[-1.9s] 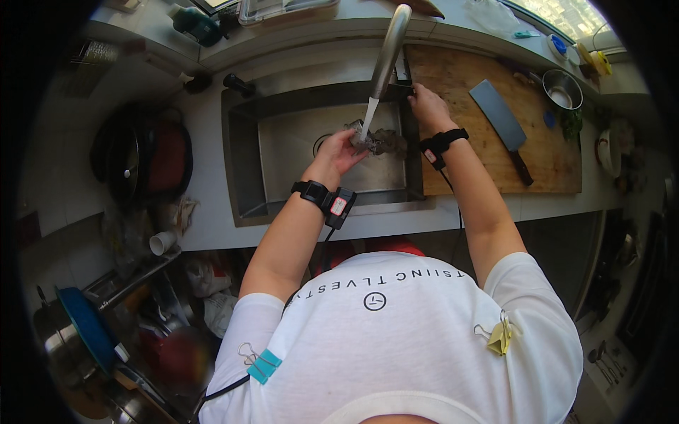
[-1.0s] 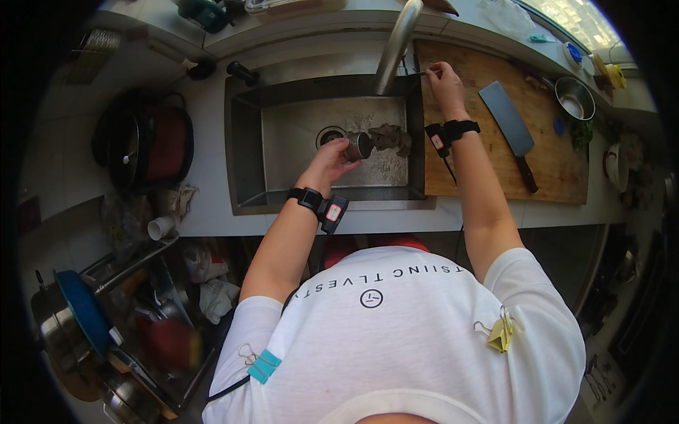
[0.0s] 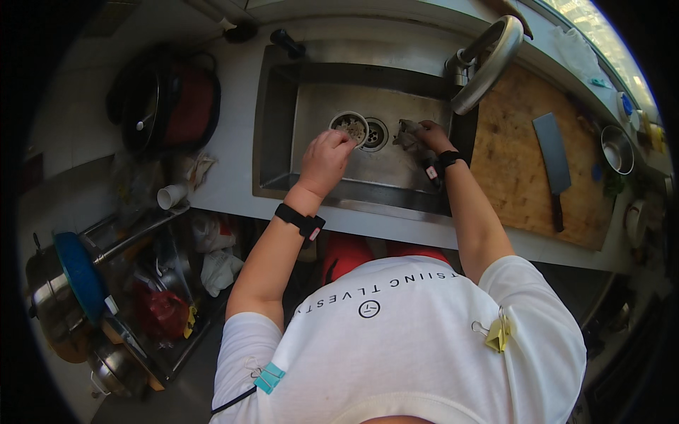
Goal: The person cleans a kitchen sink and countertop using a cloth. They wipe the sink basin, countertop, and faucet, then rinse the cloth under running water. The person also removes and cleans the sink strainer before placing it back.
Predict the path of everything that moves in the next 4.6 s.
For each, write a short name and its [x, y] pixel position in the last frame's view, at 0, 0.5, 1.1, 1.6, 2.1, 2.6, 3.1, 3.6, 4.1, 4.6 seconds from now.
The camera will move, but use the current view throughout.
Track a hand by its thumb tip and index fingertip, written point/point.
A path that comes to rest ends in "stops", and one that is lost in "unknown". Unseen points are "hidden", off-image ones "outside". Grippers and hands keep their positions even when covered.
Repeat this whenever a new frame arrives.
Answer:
perforated metal sink strainer: [349, 129] [349, 120] [371, 96] [379, 118] [349, 112] [306, 110] stops
gray-brown dishcloth: [412, 138] [414, 131] [416, 126] [417, 122] [417, 122] [408, 126] [341, 112] [339, 111] [344, 116] [360, 119]
left hand: [346, 149]/[352, 143] [347, 140]/[353, 134] [339, 114]/[339, 101] [315, 136]/[319, 130] [305, 131]/[309, 125] [303, 127]/[306, 121] [323, 106]/[337, 112] [333, 110]/[338, 90] [310, 99]/[312, 83] [356, 135]/[357, 109]
right hand: [414, 131]/[418, 123] [420, 130]/[425, 115] [382, 107]/[387, 90] [385, 123]/[397, 115] [365, 114]/[376, 107] [407, 124]/[413, 114] [365, 114]/[355, 100] [356, 117]/[355, 107] [386, 113]/[380, 110] [380, 110]/[371, 108]

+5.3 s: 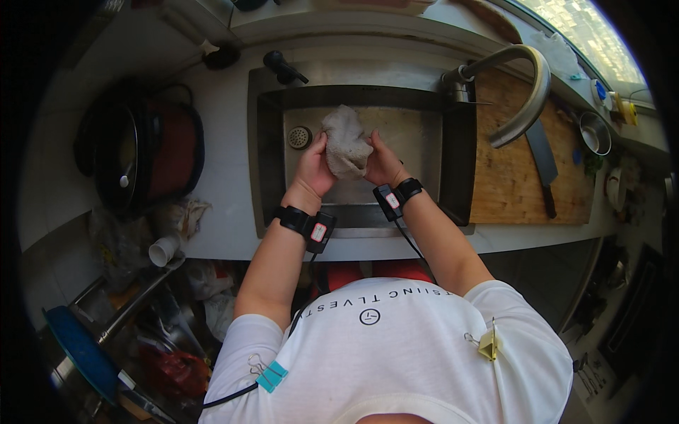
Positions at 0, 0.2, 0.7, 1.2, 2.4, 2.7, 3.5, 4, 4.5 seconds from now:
perforated metal sink strainer: [299, 138] [299, 138] [299, 138] [299, 138] [366, 130] [372, 133] [376, 133] [400, 148] [395, 147]
gray-brown dishcloth: [346, 142] [348, 153] [316, 106] [322, 109] [401, 132] [402, 144] [411, 139] [423, 135] [423, 144]
left hand: [326, 134]/[335, 123] [338, 145]/[333, 129] [283, 46]/[281, 42] [282, 48]/[278, 42] [369, 144]/[355, 113] [362, 131]/[349, 103] [354, 120]/[353, 105] [370, 123]/[358, 101] [364, 122]/[356, 97]
right hand: [371, 130]/[346, 139] [349, 137]/[341, 133] [321, 102]/[317, 89] [328, 108]/[322, 88] [399, 139]/[395, 114] [400, 145]/[393, 118] [395, 150]/[389, 124] [412, 146]/[403, 125] [414, 151]/[404, 133]

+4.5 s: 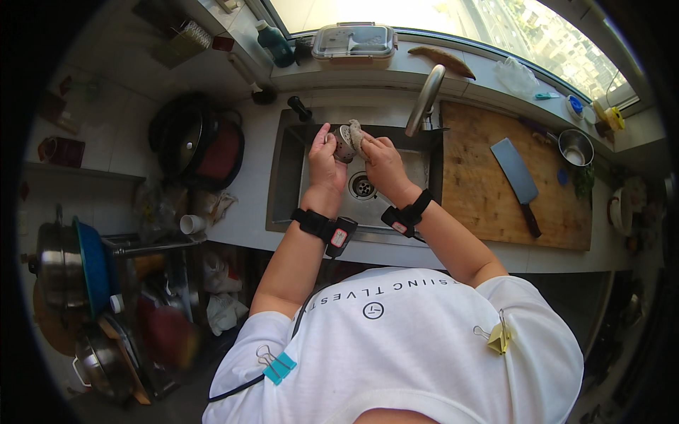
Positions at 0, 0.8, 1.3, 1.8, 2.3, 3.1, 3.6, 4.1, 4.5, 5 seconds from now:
gray-brown dishcloth: [356, 138] [367, 150] [352, 152] [349, 139] [354, 174] [352, 145] [352, 179] [351, 171] [346, 147] [351, 170]
left hand: [334, 134]/[334, 123] [340, 149]/[322, 126] [346, 165]/[331, 134] [344, 159]/[343, 143] [344, 165]/[349, 155] [347, 164]/[351, 159] [345, 166]/[347, 160] [340, 162]/[343, 152] [336, 155]/[340, 150] [338, 161]/[341, 154]
right hand: [368, 154]/[357, 141] [370, 146]/[366, 124] [354, 164]/[346, 146] [345, 160]/[346, 131] [345, 175]/[345, 137] [347, 173]/[346, 134] [349, 171]/[342, 133] [343, 171]/[342, 134] [338, 171]/[340, 130] [343, 164]/[343, 130]

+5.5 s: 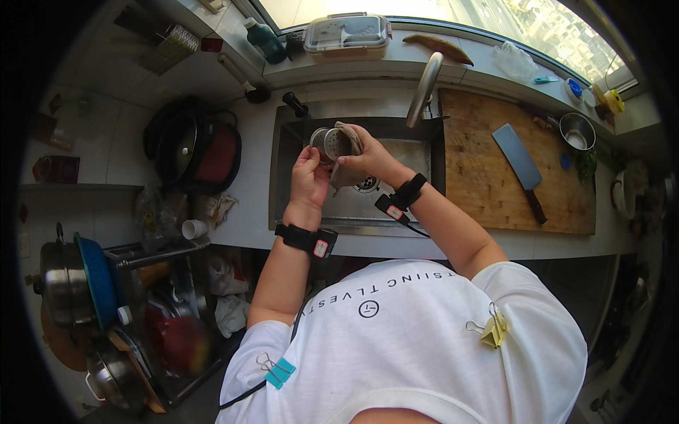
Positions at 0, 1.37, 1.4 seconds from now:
perforated metal sink strainer: [332, 143] [316, 145] [316, 145]
left hand: [311, 148]/[318, 141] [297, 151]/[307, 138] [296, 150]/[309, 138]
right hand: [337, 161]/[339, 129] [357, 139]/[342, 132] [355, 138]/[341, 131]

